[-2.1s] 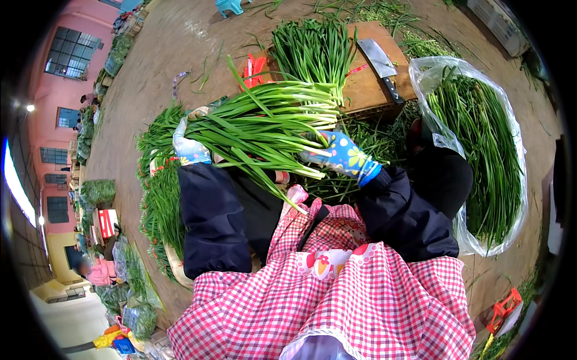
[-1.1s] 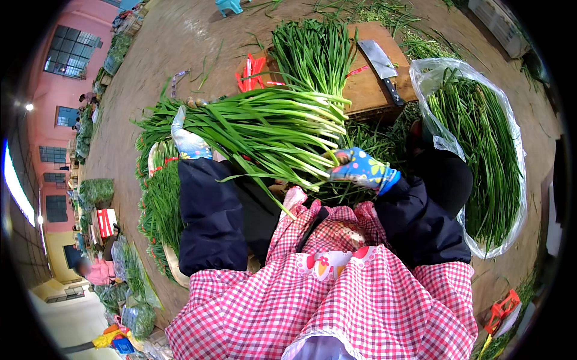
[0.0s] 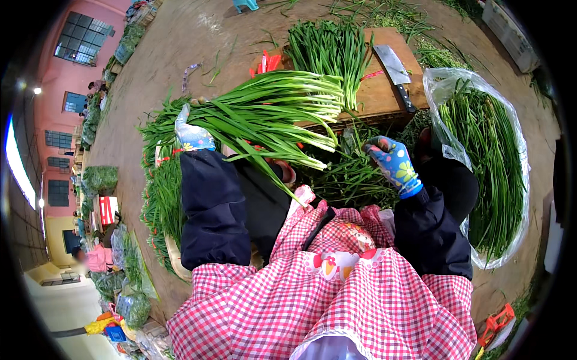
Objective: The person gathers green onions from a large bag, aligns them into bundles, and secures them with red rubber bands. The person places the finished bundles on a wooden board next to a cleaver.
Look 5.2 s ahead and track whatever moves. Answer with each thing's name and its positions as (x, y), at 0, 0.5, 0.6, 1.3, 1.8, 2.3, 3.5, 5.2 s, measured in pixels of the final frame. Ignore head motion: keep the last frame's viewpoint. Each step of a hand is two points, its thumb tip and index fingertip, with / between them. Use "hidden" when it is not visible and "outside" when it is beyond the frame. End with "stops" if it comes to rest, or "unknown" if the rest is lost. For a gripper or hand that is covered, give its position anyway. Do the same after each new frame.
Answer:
bunch of green onions: (257, 112) (267, 113) (268, 113) (270, 113) (256, 110) (268, 116) (266, 117) (285, 62)
left hand: (185, 105)/(191, 103) (198, 105)/(205, 104) (197, 107)/(204, 104) (201, 104)/(207, 101) (184, 112)/(191, 108) (198, 115)/(210, 108) (197, 96)/(206, 92) (283, 31)/(300, 38)
right hand: (370, 150)/(367, 150) (310, 164)/(309, 145) (315, 165)/(319, 152) (323, 167)/(327, 159) (389, 186)/(391, 177) (330, 154)/(322, 137) (382, 135)/(387, 136) (288, 137)/(299, 77)

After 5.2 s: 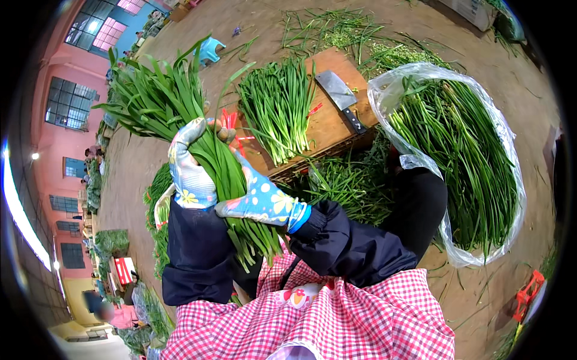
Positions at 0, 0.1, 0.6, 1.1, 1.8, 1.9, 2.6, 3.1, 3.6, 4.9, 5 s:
bunch of green onions: (206, 148) (210, 148) (349, 138) (414, 147) (382, 102) (358, 87) (352, 90) (301, 102) (285, 102) (280, 102) (280, 102)
left hand: (194, 125)/(210, 124) (204, 123)/(217, 121) (250, 88)/(265, 82) (336, 189)/(336, 169) (261, 168)/(267, 162) (246, 153)/(255, 144) (280, 125)/(283, 115) (257, 122)/(255, 104) (279, 130)/(284, 110) (289, 136)/(295, 117) (290, 136)/(296, 118)
right hand: (220, 210)/(229, 150) (223, 201)/(228, 150) (336, 158)/(328, 147) (412, 171)/(397, 113) (383, 116)/(361, 102) (357, 93)/(341, 90) (343, 96)/(330, 93) (287, 85)/(282, 84) (273, 95)/(271, 97) (330, 123)/(327, 120) (324, 119)/(320, 112)

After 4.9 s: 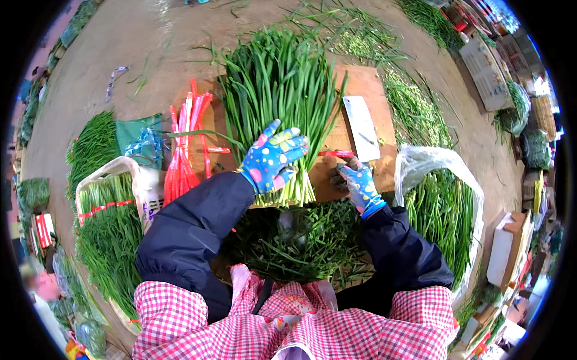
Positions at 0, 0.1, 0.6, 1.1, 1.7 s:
red tie strip: (334, 154) (334, 154) (316, 165) (308, 155) (309, 154)
left hand: (288, 169)/(307, 149) (289, 169)/(308, 150) (291, 165)/(310, 143) (234, 164)/(230, 147) (228, 145)/(232, 151)
right hand: (339, 167)/(334, 158) (335, 159)/(331, 146) (320, 167)/(313, 161) (314, 161)/(308, 155) (312, 160)/(306, 153)

